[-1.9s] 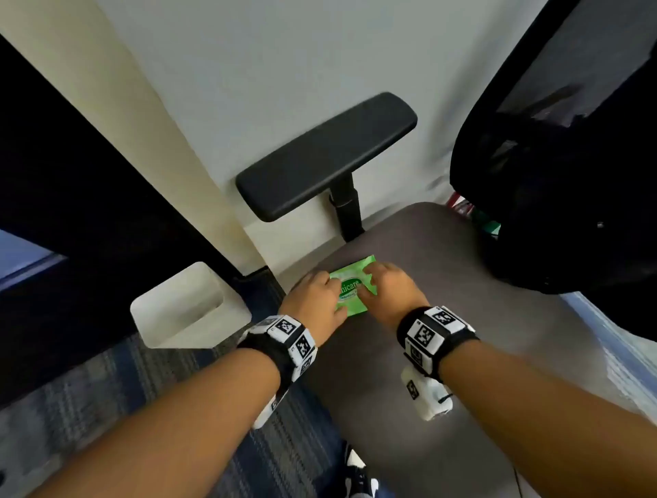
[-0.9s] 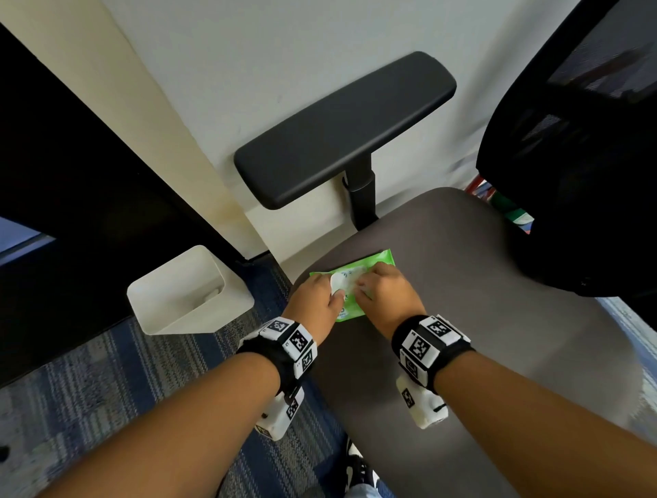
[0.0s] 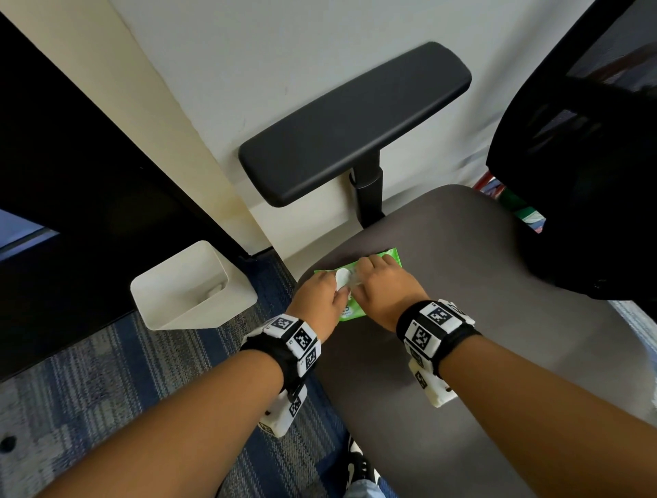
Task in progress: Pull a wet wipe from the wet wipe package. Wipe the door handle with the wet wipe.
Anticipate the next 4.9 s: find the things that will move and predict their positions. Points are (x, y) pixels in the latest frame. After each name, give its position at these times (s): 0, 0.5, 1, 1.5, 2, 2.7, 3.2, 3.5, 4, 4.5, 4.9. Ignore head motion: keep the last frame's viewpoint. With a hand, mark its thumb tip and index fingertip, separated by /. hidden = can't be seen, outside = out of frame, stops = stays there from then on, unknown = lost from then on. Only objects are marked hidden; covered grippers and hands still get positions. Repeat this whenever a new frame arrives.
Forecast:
green wet wipe package: (355, 280) (358, 283) (359, 288) (361, 286) (366, 285) (363, 295) (363, 295) (363, 295) (363, 295) hidden hidden
white wet wipe: hidden (358, 280) (372, 270) (378, 275) (402, 258) (388, 264) (360, 266) (249, 277) hidden hidden hidden
left hand: (344, 284)/(337, 283) (346, 285)/(337, 285) (351, 288)/(341, 286) (355, 290)/(342, 286) (370, 314)/(370, 284) (365, 267)/(355, 254) (352, 278)/(345, 267) (254, 276)/(246, 274) unknown
right hand: (354, 284)/(362, 277) (365, 279)/(368, 281) (385, 250)/(390, 259) (387, 267)/(383, 267) (417, 245)/(409, 255) (405, 250)/(393, 258) (368, 259)/(354, 275) (255, 243)/(219, 267) unknown

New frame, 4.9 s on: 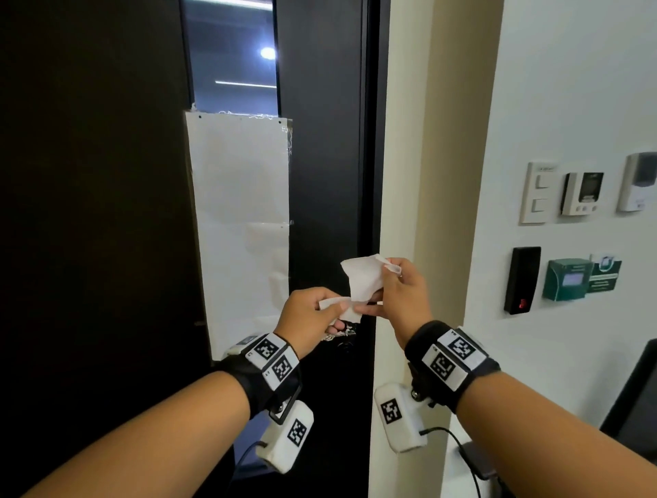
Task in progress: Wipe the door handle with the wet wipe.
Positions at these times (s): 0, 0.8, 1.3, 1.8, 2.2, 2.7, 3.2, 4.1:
white wet wipe: (362, 281) (369, 299) (351, 314) (348, 319) (349, 321) (350, 324) (333, 328) (322, 330)
small white scrap of wipe: hidden (324, 300) (317, 312) stops
left hand: (344, 303)/(347, 304) (325, 300)/(323, 300) (318, 309)/(315, 311) (314, 306)/(315, 308) stops
right hand: (386, 269)/(375, 268) (371, 287)/(368, 291) (352, 310)/(349, 310) (345, 324)/(342, 318) (345, 329)/(343, 321) (340, 334)/(339, 324) (321, 341)/(321, 328) (310, 341)/(311, 331)

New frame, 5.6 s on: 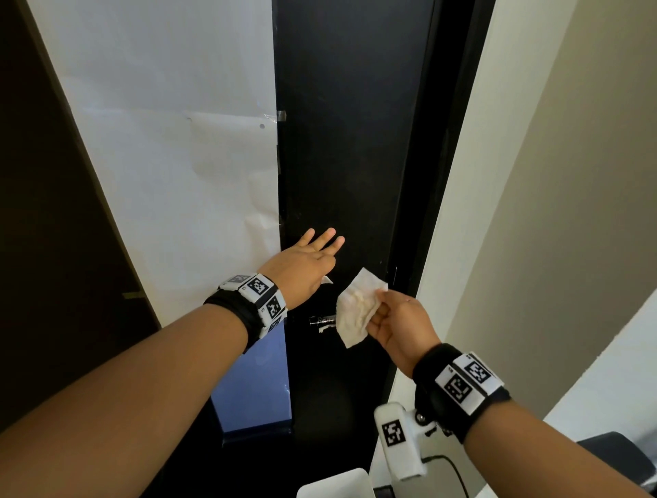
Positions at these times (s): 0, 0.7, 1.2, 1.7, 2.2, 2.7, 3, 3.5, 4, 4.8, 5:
white wet wipe: (358, 305) (368, 307) (365, 306) (330, 316) (300, 337) (410, 308) (381, 315) (354, 314) (328, 319) (313, 326) (299, 331)
right hand: (381, 293)/(363, 289) (382, 310)/(367, 291) (378, 325)/(363, 302) (345, 329)/(331, 311) (323, 342)/(295, 327) (423, 307)/(407, 310) (383, 316)/(379, 311) (353, 320)/(355, 309) (324, 328)/(325, 312) (315, 333)/(313, 315) (306, 338)/(298, 325)

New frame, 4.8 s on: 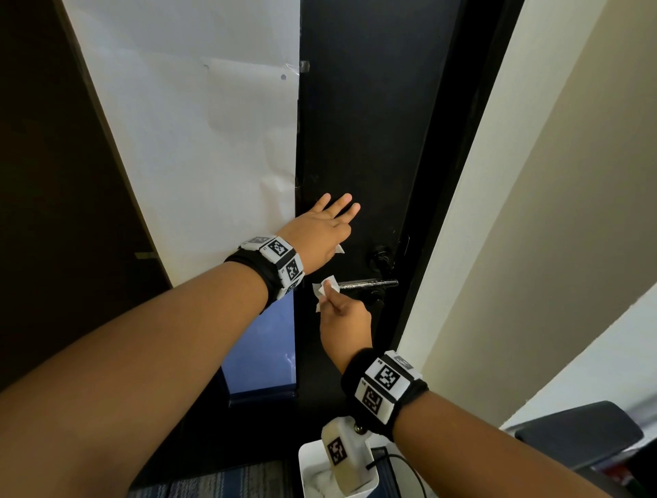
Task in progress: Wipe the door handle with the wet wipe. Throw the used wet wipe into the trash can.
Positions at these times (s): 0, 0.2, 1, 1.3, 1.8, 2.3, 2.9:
white wet wipe: (325, 292) (312, 296) (364, 272) (334, 275) (309, 296) (339, 348) hidden
left hand: (335, 240)/(339, 238) (335, 240)/(340, 238) (333, 237)/(339, 239) (334, 236)/(341, 236) (333, 241)/(348, 224) (321, 295)/(308, 302) (330, 428)/(327, 427)
right hand: (327, 298)/(325, 281) (319, 303)/(310, 289) (372, 273)/(363, 268) (346, 277)/(335, 270) (324, 289)/(306, 290) (342, 331)/(340, 345) (352, 433)/(347, 436)

